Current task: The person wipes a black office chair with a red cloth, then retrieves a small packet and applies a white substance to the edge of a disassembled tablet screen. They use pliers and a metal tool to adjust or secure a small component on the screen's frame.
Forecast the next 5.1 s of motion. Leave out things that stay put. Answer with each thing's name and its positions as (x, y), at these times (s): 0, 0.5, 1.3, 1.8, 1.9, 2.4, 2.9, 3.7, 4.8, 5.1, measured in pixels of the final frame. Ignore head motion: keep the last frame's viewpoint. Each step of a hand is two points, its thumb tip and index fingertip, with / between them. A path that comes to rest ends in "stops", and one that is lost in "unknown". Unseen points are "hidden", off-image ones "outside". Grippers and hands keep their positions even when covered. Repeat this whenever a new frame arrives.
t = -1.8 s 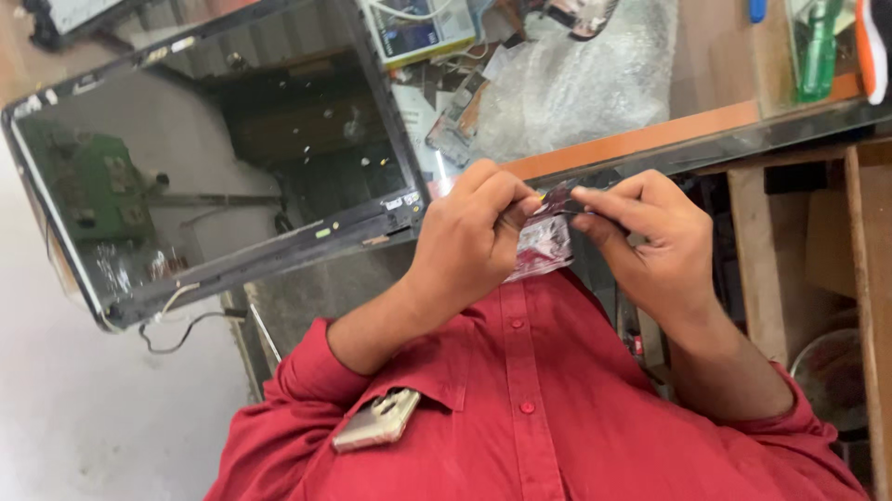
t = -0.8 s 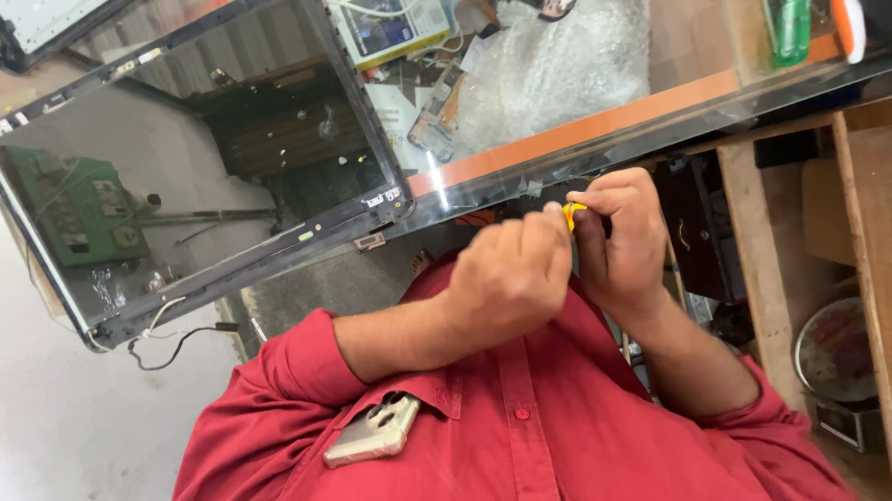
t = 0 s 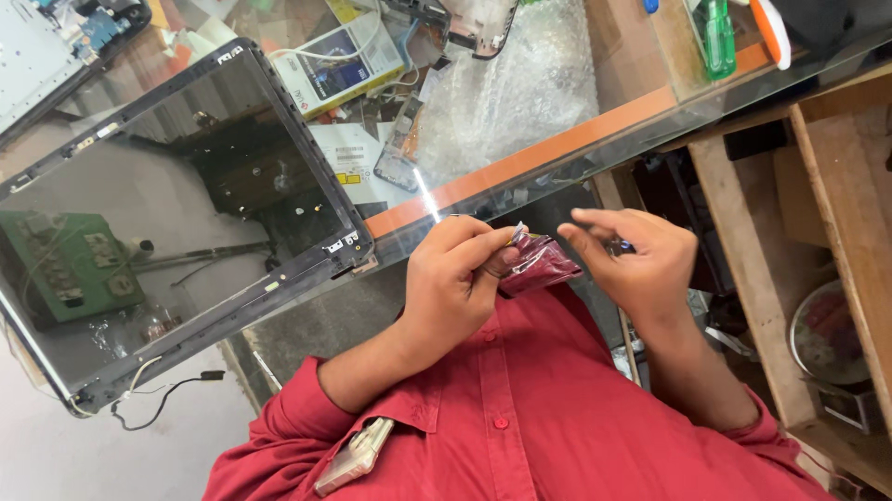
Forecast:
blue and yellow glue packet: (537, 262) (541, 251) (502, 309) (592, 251) (581, 263) (570, 265) (561, 276) (536, 273) (340, 56) (341, 100)
blue-handled screwdriver: (619, 246) hidden hidden (662, 301) (640, 311) hidden hidden hidden (666, 105) hidden
left hand: (515, 251)/(514, 233) (532, 266)/(523, 246) (470, 230)/(467, 241) (568, 304)/(543, 270) (558, 288)/(549, 243) (541, 283)/(564, 262) (517, 270)/(544, 251) (491, 292)/(519, 255) (328, 82)/(292, 41) unknown
right hand: (568, 224)/(578, 204) (543, 257)/(552, 248) (525, 313)/(533, 309) (618, 258)/(628, 244) (607, 269)/(610, 250) (581, 280)/(582, 266) (558, 285)/(571, 258) (538, 271)/(542, 266) (640, 103)/(655, 54) unknown

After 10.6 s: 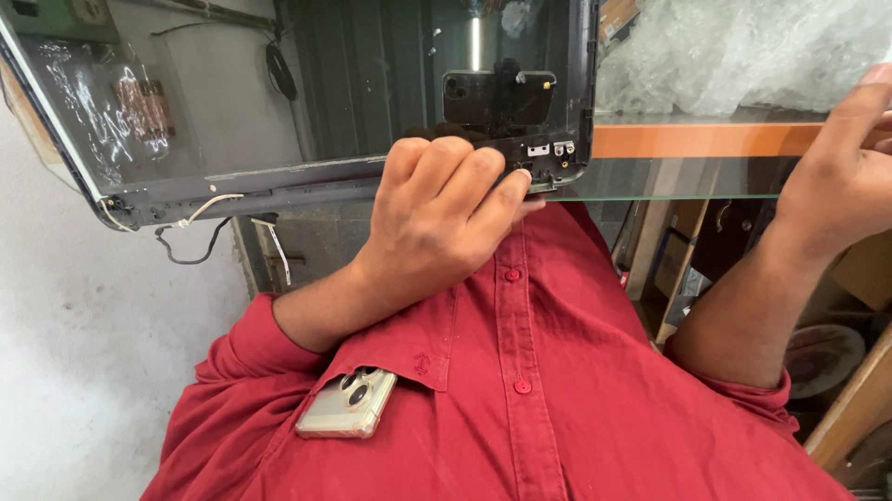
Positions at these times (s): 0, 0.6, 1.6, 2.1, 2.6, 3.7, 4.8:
small white glue tube: outside outside outside (718, 154) (536, 265) (536, 220) hidden
white glue tube cap: hidden hidden (866, 90) (725, 184) (557, 297) hidden hidden
left hand: (522, 195)/(519, 172) (523, 198)/(519, 184) (512, 201)/(503, 189) (520, 264)/(484, 230) (515, 285)/(531, 250) (545, 251)/(535, 236) (567, 305)/(554, 283)
right hand: (872, 98)/(832, 127) (870, 117)/(831, 125) (890, 105)/outside unknown

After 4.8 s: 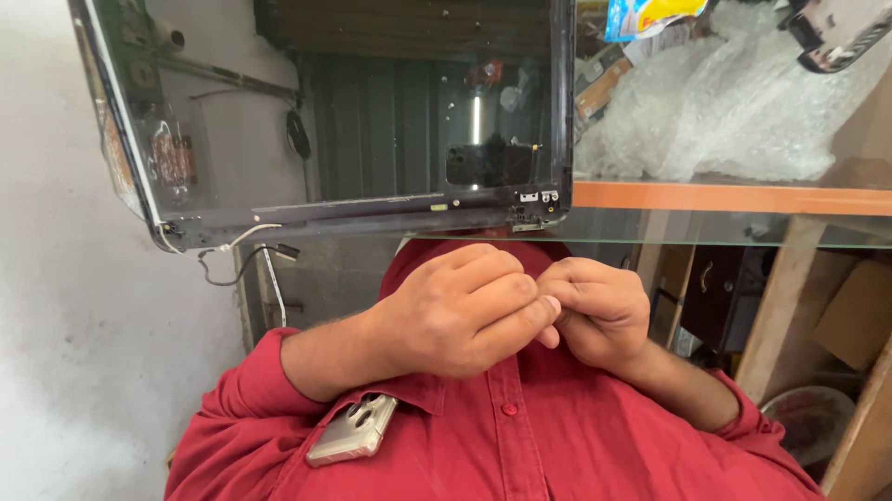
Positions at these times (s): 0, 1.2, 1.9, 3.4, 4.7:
small white glue tube: hidden (538, 236) (598, 237) (561, 220) (544, 228)
left hand: (552, 324)/(541, 304) (540, 266)/(539, 256) (428, 209)/(422, 192) (512, 236)/(511, 226) (514, 229)/(508, 229)
right hand: (539, 299)/(537, 299) (542, 245)/(547, 239) (595, 221)/(601, 222) (566, 211)/(561, 198) (573, 228)/(540, 211)

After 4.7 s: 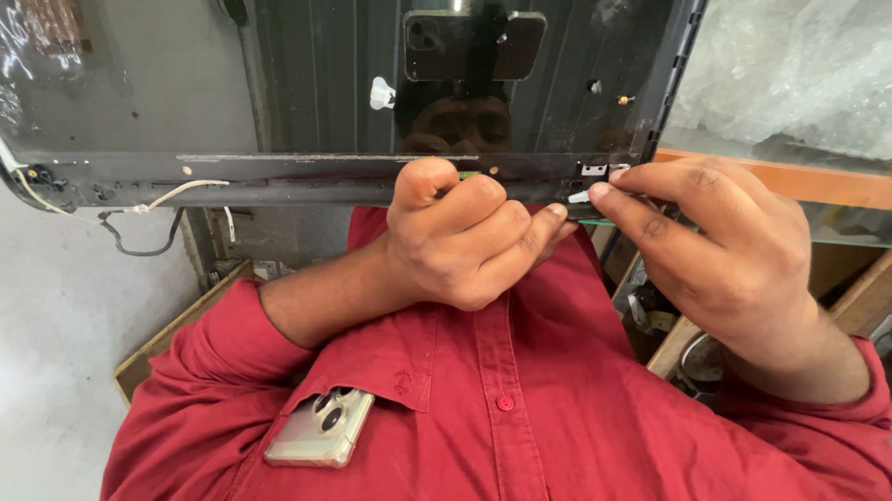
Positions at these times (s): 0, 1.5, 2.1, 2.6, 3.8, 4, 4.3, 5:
small white glue tube: (584, 196) (604, 197) (598, 196) (592, 194) (598, 189) (632, 200) (695, 203) (737, 182)
right hand: (632, 210)/(600, 188) (641, 195)/(625, 185) (643, 199)/(620, 188) (639, 191)/(610, 184) (636, 184)/(620, 176) (642, 194)/(687, 152) (703, 208)/(779, 150) (736, 192)/(827, 130)

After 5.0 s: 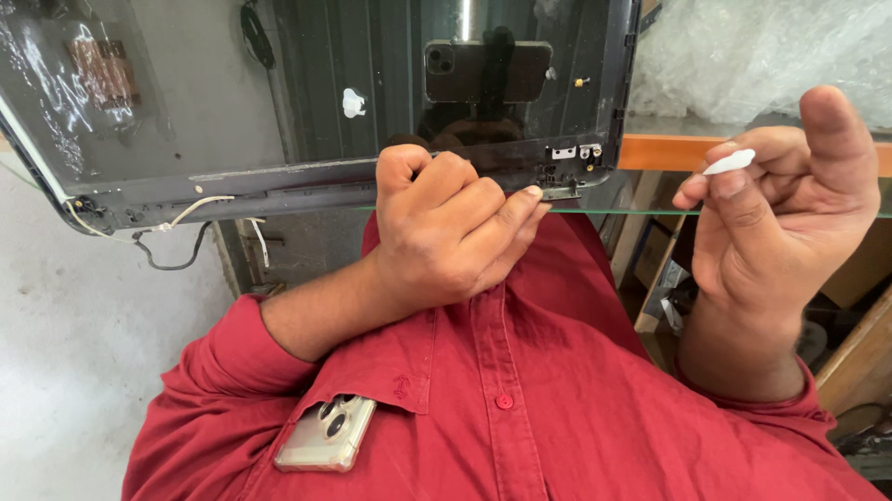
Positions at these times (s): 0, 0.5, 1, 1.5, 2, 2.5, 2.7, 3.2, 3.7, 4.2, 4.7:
small white glue tube: (730, 163) (732, 165) (729, 168) (727, 170) (726, 169) (723, 165) (722, 165) (741, 157) (761, 143) (752, 143) (666, 216)
left hand: (529, 202)/(528, 193) (530, 203)/(530, 192) (530, 200)/(528, 192) (530, 199)/(527, 195) (529, 200)/(527, 192) (530, 200)/(528, 191) (531, 198)/(528, 189) (467, 462)/(464, 487) (469, 476)/outside (378, 110)/(357, 84) (552, 203)/(553, 158)
right hand: (730, 172)/(816, 101) (734, 174)/(817, 103) (730, 175)/(818, 97) (729, 179)/(822, 90) (726, 178)/(817, 92) (723, 175)/(814, 96) (721, 174)/(816, 89) (741, 164)/(842, 76) (754, 148)/(850, 80) (744, 165)/(832, 102) (661, 224)/(773, 166)

